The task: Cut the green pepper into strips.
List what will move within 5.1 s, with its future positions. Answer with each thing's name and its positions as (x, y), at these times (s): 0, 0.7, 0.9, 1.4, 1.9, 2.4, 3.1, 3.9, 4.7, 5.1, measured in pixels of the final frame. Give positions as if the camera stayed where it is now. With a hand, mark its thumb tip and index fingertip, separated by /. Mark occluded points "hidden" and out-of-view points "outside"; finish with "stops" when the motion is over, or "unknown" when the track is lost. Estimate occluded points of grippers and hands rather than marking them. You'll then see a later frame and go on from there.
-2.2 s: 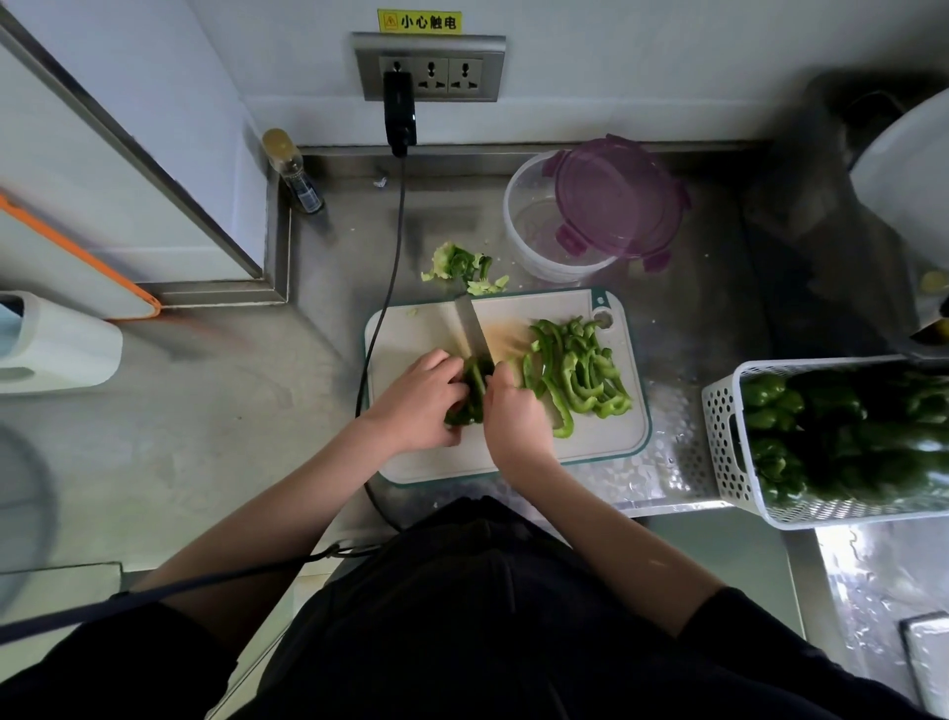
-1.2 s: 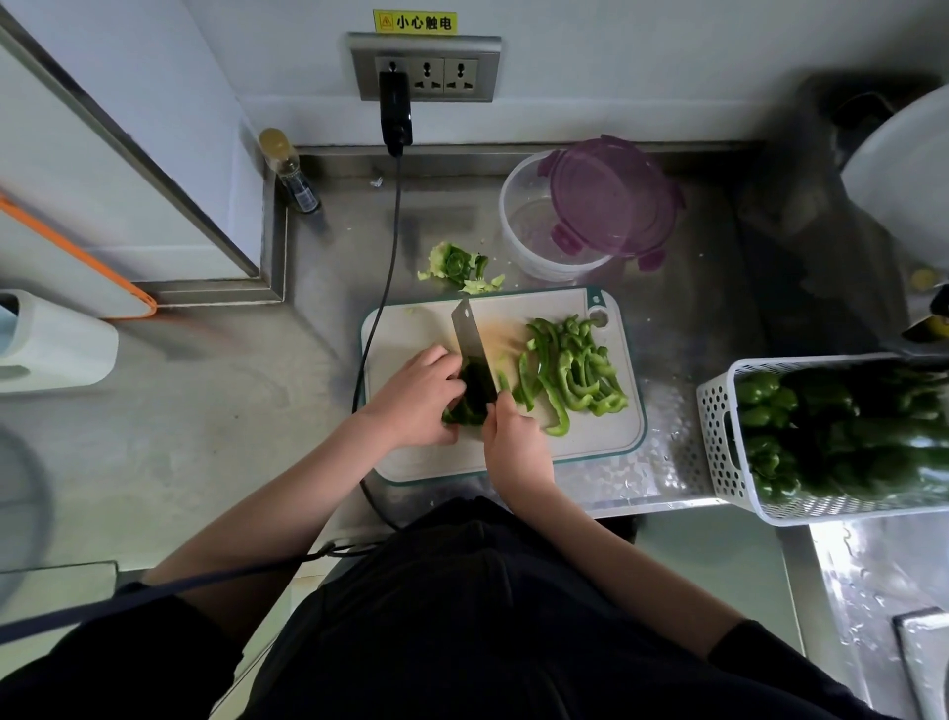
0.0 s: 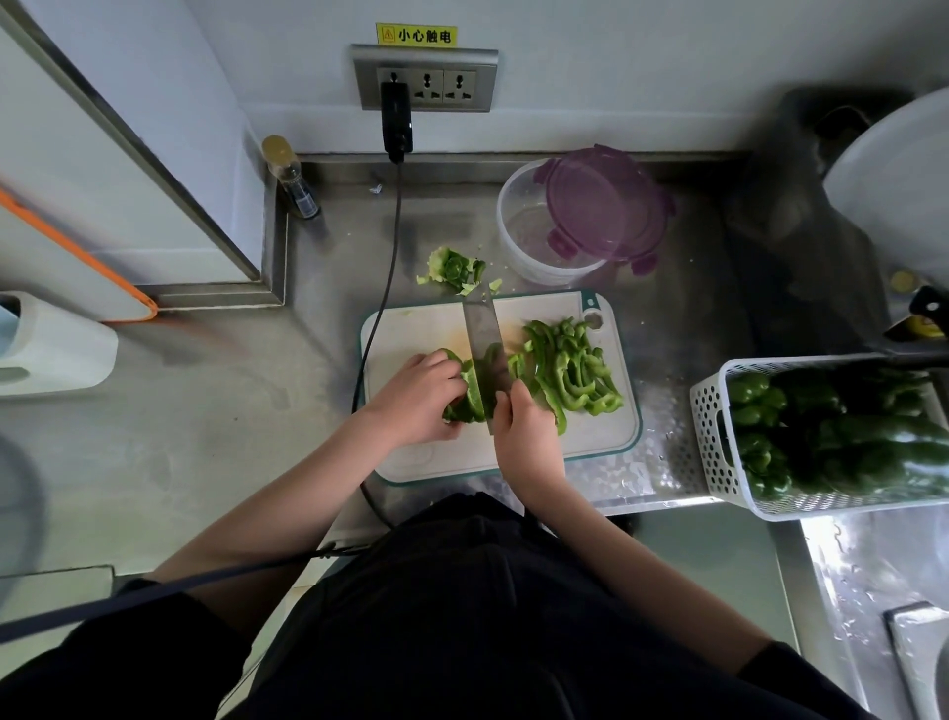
steel cleaver: (486, 349) (477, 353) (472, 351) (520, 347) (518, 366) (520, 356) (500, 358) (492, 361) (496, 357) (511, 360)
left hand: (459, 427)/(451, 405) (454, 430)/(452, 400) (455, 429)/(451, 402) (432, 443)/(432, 417) (431, 439)/(429, 413) (455, 439)/(453, 414) (464, 421)/(472, 391) (463, 405)/(464, 351) (470, 368)/(459, 351) (467, 370)/(458, 351)
right hand: (502, 392)/(507, 413) (488, 404)/(494, 421) (488, 404)/(488, 416) (538, 388)/(545, 409) (549, 404)/(556, 427) (533, 389)/(543, 408) (507, 398)/(504, 418) (500, 410)/(501, 428) (498, 405)/(497, 427) (511, 393)/(503, 428)

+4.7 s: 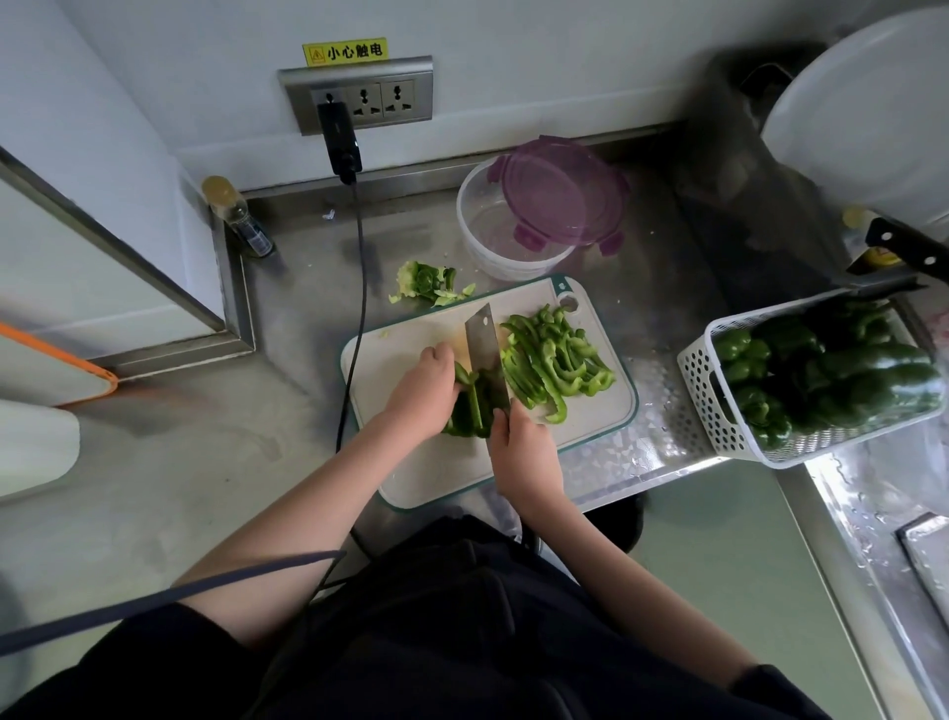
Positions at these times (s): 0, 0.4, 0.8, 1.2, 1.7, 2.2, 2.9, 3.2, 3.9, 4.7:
steel cleaver: (488, 362) (504, 362) (484, 360) (477, 357) (465, 356) (458, 356) (529, 344) (512, 359) (466, 358) (493, 338)
green pepper piece: (469, 405) (467, 404) (463, 402) (461, 404) (456, 408) (454, 416) (430, 401) (435, 401) (454, 401) (429, 393)
left hand: (463, 378)/(448, 363) (461, 381)/(447, 363) (456, 379)/(443, 367) (452, 380)/(444, 370) (449, 383)/(442, 376) (440, 415)/(438, 400) (430, 378)/(411, 372) (433, 376)/(415, 369) (440, 376)/(431, 377) (414, 367)/(403, 373)
right hand: (499, 410)/(502, 432) (511, 396)/(509, 432) (496, 403)/(501, 436) (490, 402)/(493, 436) (479, 394)/(481, 421) (478, 392)/(482, 417) (543, 377)/(545, 416) (529, 390)/(533, 420) (482, 401)/(485, 433) (511, 373)/(518, 404)

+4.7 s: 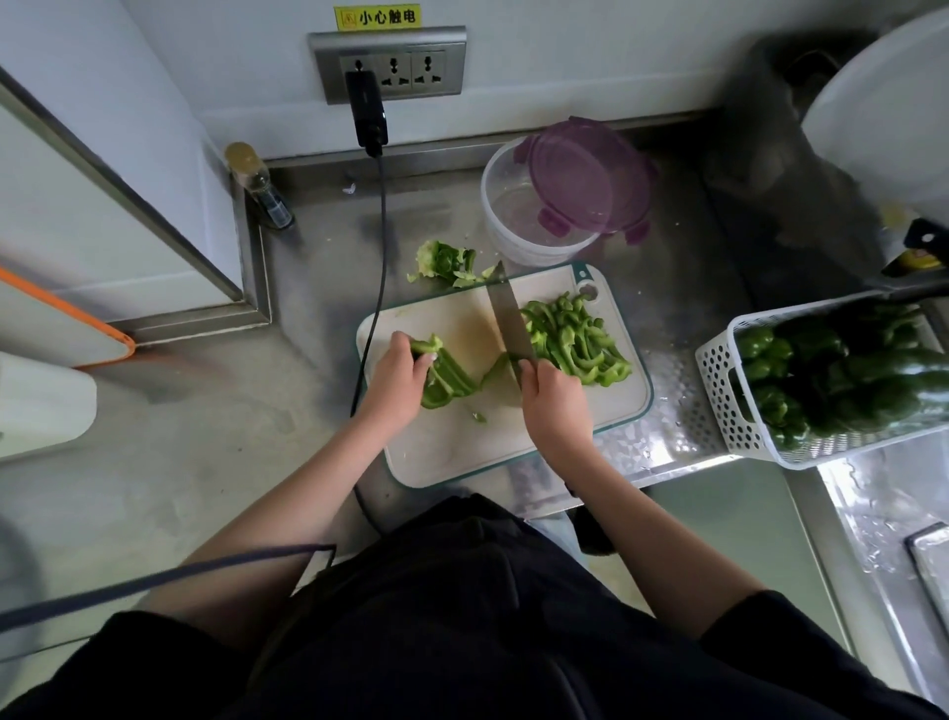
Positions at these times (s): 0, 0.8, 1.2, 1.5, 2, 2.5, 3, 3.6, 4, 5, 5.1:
steel cleaver: (512, 322) (479, 344) (518, 336) (498, 355) (490, 345) (467, 346) (465, 337) (483, 353) (476, 348) (464, 348) (465, 347)
green pepper piece: (443, 374) (451, 385) (426, 384) (441, 385) (461, 386) (457, 387) (457, 404) (460, 388) (455, 388) (458, 413) (453, 407)
left hand: (430, 347)/(418, 353) (447, 362)/(434, 361) (418, 361)/(401, 365) (434, 362)/(417, 362) (452, 367)/(435, 367) (447, 363)/(436, 363) (452, 379)/(438, 380) (445, 369)/(436, 366) (440, 363)/(435, 364) (435, 389)/(439, 390) (431, 384)/(431, 381)
right hand: (527, 358)/(533, 390) (495, 384)/(495, 413) (529, 370)/(529, 404) (514, 390)/(520, 424) (505, 381)/(509, 412) (485, 389)/(488, 419) (486, 376)/(491, 402) (498, 392)/(507, 430) (495, 389)/(504, 425) (481, 391)/(484, 421) (481, 387)/(485, 417)

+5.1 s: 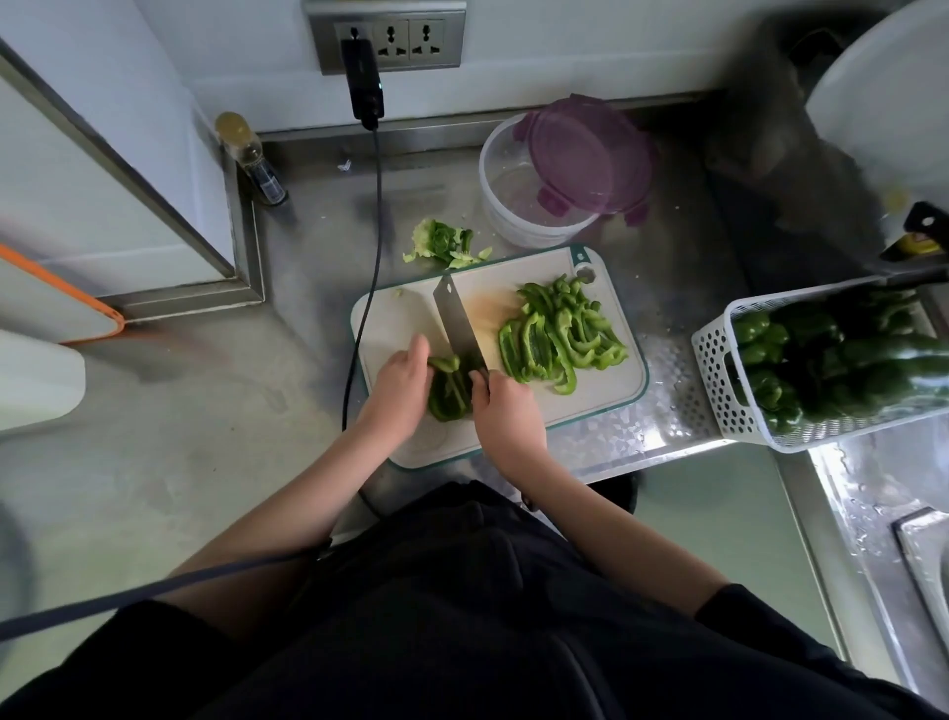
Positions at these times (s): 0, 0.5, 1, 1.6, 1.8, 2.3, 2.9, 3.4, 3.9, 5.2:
steel cleaver: (460, 328) (500, 311) (489, 325) (490, 321) (479, 334) (462, 324) (547, 310) (508, 332) (511, 328) (485, 342)
green pepper piece: (448, 389) (455, 366) (460, 375) (462, 381) (462, 384) (456, 389) (451, 375) (470, 377) (470, 378) (474, 398)
left hand: (426, 366)/(425, 363) (448, 345)/(434, 337) (447, 348)/(438, 348) (446, 349)/(443, 345) (443, 352)/(443, 348) (433, 365)/(437, 360) (440, 348)/(431, 356) (454, 348)/(451, 348) (456, 352)/(448, 352) (464, 358)/(450, 397)
right hand: (476, 369)/(479, 399) (510, 352)/(514, 378) (503, 362)/(507, 387) (497, 364)/(496, 385) (490, 375)/(490, 395) (476, 371)/(481, 389) (564, 344)/(560, 371) (526, 364)/(532, 393) (522, 365)/(519, 393) (502, 385)/(512, 406)

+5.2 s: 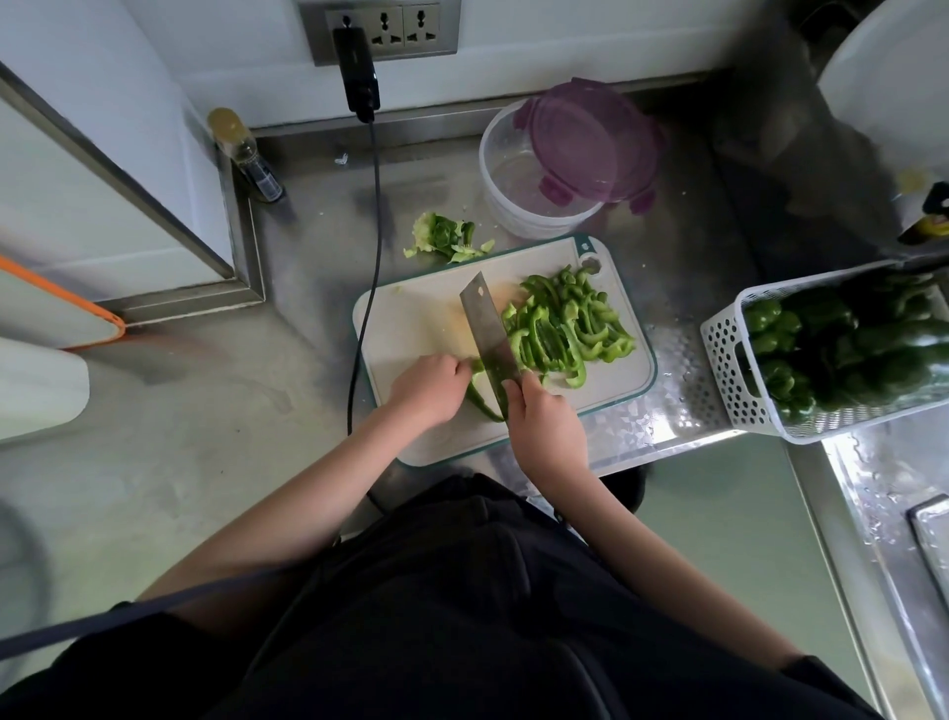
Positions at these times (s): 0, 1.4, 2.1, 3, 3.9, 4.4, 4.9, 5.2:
steel cleaver: (491, 337) (495, 323) (484, 316) (551, 278) (521, 305) (493, 315) (486, 299) (474, 317)
green pepper piece: (480, 393) (476, 379) (478, 376) (475, 383) (455, 342) (461, 370) stops
left hand: (469, 353)/(456, 393) (465, 356)/(445, 358) (470, 358)/(452, 374) (497, 346)/(499, 333) (453, 355)/(430, 346) (450, 346)/(438, 340) (452, 344)/(450, 349) (447, 347)/(447, 350)
right hand: (509, 380)/(519, 401) (507, 366)/(510, 391) (497, 366)/(501, 389) (560, 314)/(555, 343) (531, 336)/(526, 368) (504, 348)/(506, 380) (498, 344)/(502, 375) (490, 359)/(496, 387)

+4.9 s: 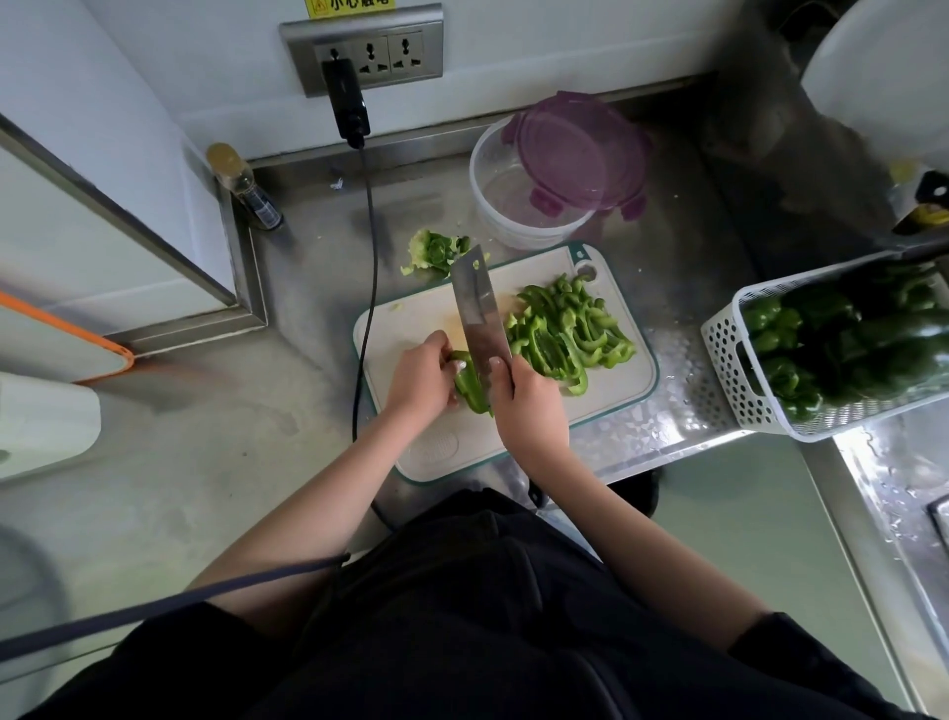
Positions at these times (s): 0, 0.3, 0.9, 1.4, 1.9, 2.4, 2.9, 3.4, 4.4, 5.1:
steel cleaver: (482, 313) (471, 331) (460, 317) (499, 308) (479, 345) (504, 354) (514, 350) (472, 349) (469, 369) (503, 346)
left hand: (452, 359)/(449, 363) (447, 362)/(446, 365) (446, 361)/(447, 368) (462, 378)/(457, 363) (456, 380)/(452, 375) (462, 359)/(453, 360) (456, 378)/(456, 370) (446, 377)/(441, 370) (437, 341)/(433, 337) (467, 374)/(447, 354)
right hand: (496, 357)/(501, 387) (488, 372)/(496, 399) (479, 352)/(489, 383) (515, 344)/(521, 377) (496, 383)/(504, 415) (528, 393)/(538, 421) (544, 381)/(561, 414) (500, 382)/(515, 410) (510, 394)/(523, 405) (538, 379)/(554, 404)

